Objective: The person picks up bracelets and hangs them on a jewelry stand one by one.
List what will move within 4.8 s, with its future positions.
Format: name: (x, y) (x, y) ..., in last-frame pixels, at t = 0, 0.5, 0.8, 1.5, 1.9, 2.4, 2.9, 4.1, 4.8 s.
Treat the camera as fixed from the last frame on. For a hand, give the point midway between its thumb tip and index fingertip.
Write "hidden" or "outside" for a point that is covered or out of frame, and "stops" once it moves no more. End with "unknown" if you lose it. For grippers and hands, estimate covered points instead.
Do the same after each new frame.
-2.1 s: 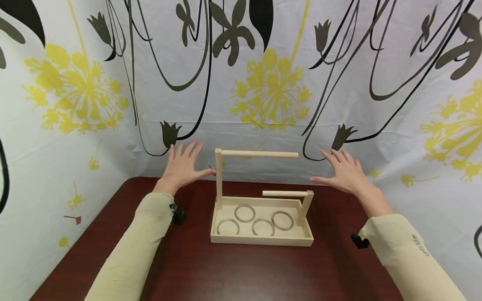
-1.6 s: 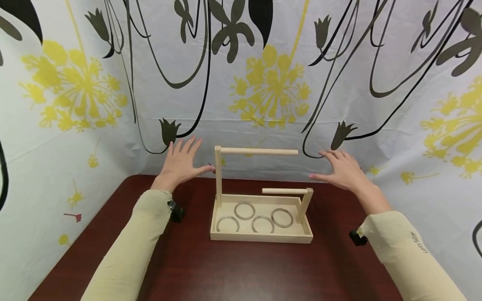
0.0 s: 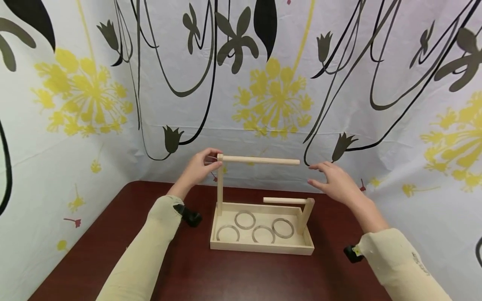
right hand: (312, 174) (304, 175) (290, 180) (258, 196) (243, 216) (240, 229) (243, 228) (240, 228) (238, 226)

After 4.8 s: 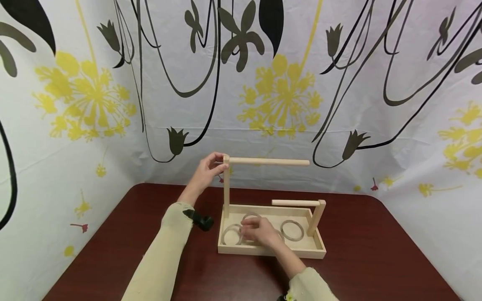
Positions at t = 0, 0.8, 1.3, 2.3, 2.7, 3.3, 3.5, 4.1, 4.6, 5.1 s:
translucent pink bracelet: (233, 235) (234, 232) (236, 225) (237, 213) (245, 206) (271, 182) (279, 178) (303, 165) (309, 162) (313, 164)
right hand: (246, 229) (243, 232) (247, 224) (240, 207) (247, 202) (274, 179) (283, 173) (307, 162) (313, 160) (315, 161)

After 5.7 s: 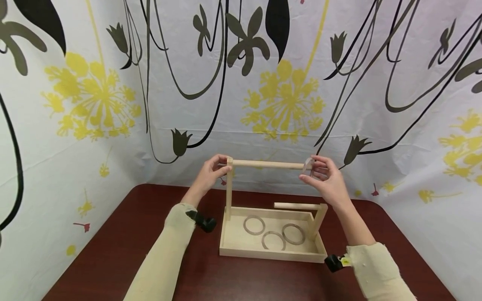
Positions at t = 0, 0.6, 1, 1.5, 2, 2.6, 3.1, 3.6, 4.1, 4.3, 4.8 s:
translucent pink bracelet: (308, 169) (303, 168) (299, 168) (297, 170) (285, 171) (282, 171) stops
right hand: (311, 165) (306, 164) (304, 165) (298, 169) (289, 170) (284, 172) (294, 173) (301, 180) (285, 195) (272, 203) (251, 220)

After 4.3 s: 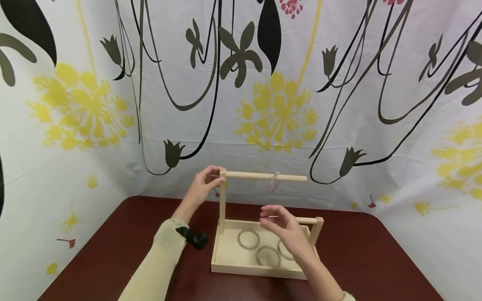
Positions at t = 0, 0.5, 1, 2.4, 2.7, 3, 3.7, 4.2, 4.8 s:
translucent pink bracelet: (249, 239) (249, 239) (249, 239) (236, 237) (235, 237) (235, 236) (231, 230) (232, 227) (243, 220)
right hand: (266, 215) (244, 234) (249, 234) (237, 235) (238, 238) (239, 235) (233, 229) (235, 226) (246, 219)

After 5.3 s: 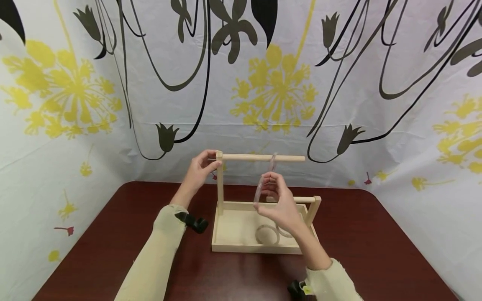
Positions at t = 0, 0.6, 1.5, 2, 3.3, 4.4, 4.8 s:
translucent pink bracelet: (258, 192) (293, 172) (294, 160) (290, 161) stops
right hand: (263, 190) (296, 172) (298, 158) (296, 159) (322, 171) (317, 196) (317, 196)

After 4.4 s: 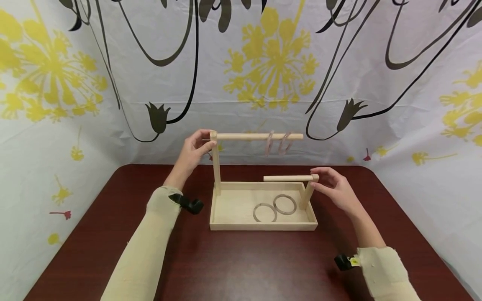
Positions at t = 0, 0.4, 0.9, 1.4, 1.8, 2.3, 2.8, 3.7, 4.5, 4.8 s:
translucent pink bracelet: (264, 213) (264, 213) (264, 213) (264, 213) (264, 213) (264, 213) (264, 213) (265, 213) (258, 200) (255, 192)
left hand: (220, 138) (220, 137) (221, 145) (225, 159) (233, 169) (249, 184) (261, 198) (270, 212) (262, 198) (259, 190)

